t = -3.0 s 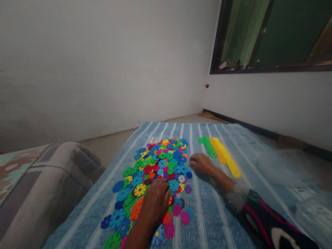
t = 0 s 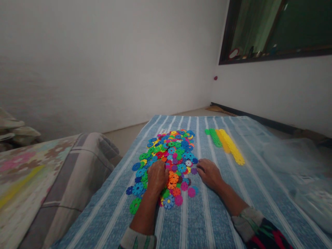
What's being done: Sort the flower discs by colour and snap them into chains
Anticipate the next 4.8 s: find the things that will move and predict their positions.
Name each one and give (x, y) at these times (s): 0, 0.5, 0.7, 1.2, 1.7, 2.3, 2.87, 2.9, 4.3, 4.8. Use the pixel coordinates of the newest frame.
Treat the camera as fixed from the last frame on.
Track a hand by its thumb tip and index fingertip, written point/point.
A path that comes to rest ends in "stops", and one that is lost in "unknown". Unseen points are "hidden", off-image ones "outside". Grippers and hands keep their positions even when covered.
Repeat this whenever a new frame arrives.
left hand: (166, 169)/(165, 170) (166, 168)/(166, 169) (167, 169)/(166, 169) (166, 169)/(166, 169) (165, 168)/(165, 168) (158, 164)/(159, 166) (153, 164)/(154, 166) (152, 164)/(154, 165) (144, 163)/(146, 165) (146, 166)/(148, 167)
right hand: (198, 169)/(196, 169) (198, 169)/(196, 169) (198, 169)/(196, 169) (198, 168)/(197, 170) (198, 168)/(197, 169) (199, 169)/(198, 170) (195, 170)/(194, 172) (195, 170)/(193, 172) (170, 194)/(168, 188) (182, 172)/(182, 174)

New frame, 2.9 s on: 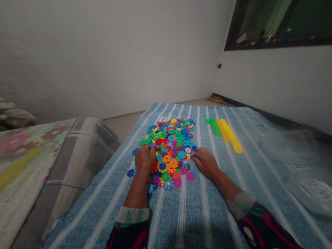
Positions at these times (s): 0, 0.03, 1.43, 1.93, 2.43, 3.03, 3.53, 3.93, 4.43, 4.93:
small green flower disc: hidden hidden hidden hidden hidden hidden hidden (164, 165) (165, 165) (180, 156)
left hand: (151, 150)/(153, 151) (151, 150)/(152, 151) (142, 149)/(144, 151) (144, 151)/(146, 153) (139, 153)/(140, 155) (142, 152)/(142, 156) (139, 155)/(140, 158) (138, 154)/(139, 157) (135, 150)/(136, 155) (145, 149)/(145, 155)
right hand: (193, 157)/(191, 159) (193, 157)/(191, 159) (168, 177)/(166, 172) (180, 158)/(180, 160) (177, 164)/(178, 166) (173, 165)/(174, 166) (179, 160)/(178, 162) (167, 167)/(169, 168) (167, 165)/(167, 166) (180, 156)/(183, 157)

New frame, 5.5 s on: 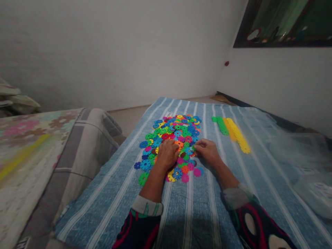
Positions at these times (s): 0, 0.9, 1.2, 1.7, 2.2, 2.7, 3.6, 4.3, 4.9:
small green flower disc: (193, 149) (186, 151) (186, 150) (187, 150) (190, 149) (188, 147) (189, 142) (212, 118) (212, 119)
small green flower disc: hidden hidden hidden hidden hidden (183, 146) (189, 141) (212, 118) (213, 119)
left hand: (178, 153)/(179, 151) (182, 155)/(184, 151) (177, 152)/(179, 151) (184, 157)/(184, 155) (183, 150)/(183, 152) (180, 143)/(181, 146) (184, 147)/(185, 149) (177, 146)/(177, 149) (177, 146)/(176, 150)
right hand: (193, 147)/(195, 148) (188, 155)/(185, 156) (189, 154)/(186, 153) (190, 152)/(188, 150) (192, 148)/(192, 146) (191, 148)/(192, 146) (193, 142)/(189, 141) (216, 119)/(211, 118) (216, 118)/(213, 118)

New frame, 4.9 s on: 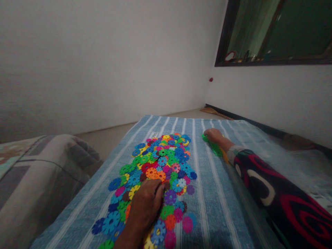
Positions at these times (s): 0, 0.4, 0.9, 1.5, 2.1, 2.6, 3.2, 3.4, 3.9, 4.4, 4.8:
left hand: (162, 185)/(163, 190) (162, 185)/(163, 190) (163, 186)/(164, 191) (163, 186)/(164, 192) (164, 186)/(165, 192) (163, 190)/(166, 194) (165, 214)/(164, 210) (165, 215)/(165, 212) (170, 217)/(168, 213) (167, 210)/(164, 215) (162, 193)/(158, 199)
right hand: (209, 137)/(205, 136) (212, 139)/(209, 137) (207, 140)/(209, 139) (208, 140)/(205, 137) (205, 141)/(204, 139) (187, 174)/(184, 175) (177, 177)/(173, 176) (177, 177)/(174, 177) (179, 174)/(173, 172) (180, 174)/(177, 175) (181, 170)/(179, 170)

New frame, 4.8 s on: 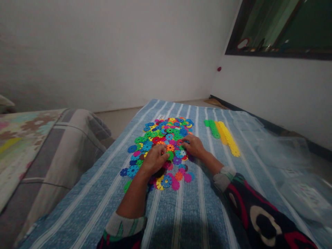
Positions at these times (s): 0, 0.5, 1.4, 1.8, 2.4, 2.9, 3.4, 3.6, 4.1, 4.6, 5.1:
small green flower disc: (170, 156) (171, 151) (204, 125) stops
left hand: (168, 155)/(165, 158) (172, 150)/(168, 154) (171, 148)/(171, 152) (171, 150)/(170, 155) stops
right hand: (183, 144)/(181, 144) (173, 150)/(172, 153) (206, 125)/(203, 125) (209, 123)/(207, 123) (212, 123)/(208, 122) (197, 138)/(196, 140) (195, 129)/(198, 129) (195, 129)/(199, 128) (193, 135)/(195, 136) (198, 156)/(199, 157) (196, 163)/(195, 164)

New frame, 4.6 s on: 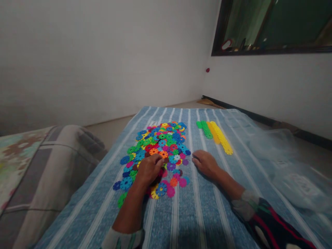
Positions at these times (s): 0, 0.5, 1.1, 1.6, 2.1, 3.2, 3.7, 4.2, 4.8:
small green flower disc: hidden hidden hidden hidden (152, 154) (203, 138) (209, 136) (209, 138) (209, 138)
right hand: (193, 160)/(193, 161) (191, 168)/(190, 168) (192, 169)/(190, 168) (192, 169)/(190, 168) (191, 168)/(189, 167) (205, 139)/(202, 139) (212, 134)/(211, 135) (189, 149)/(188, 149) (174, 165)/(173, 162)

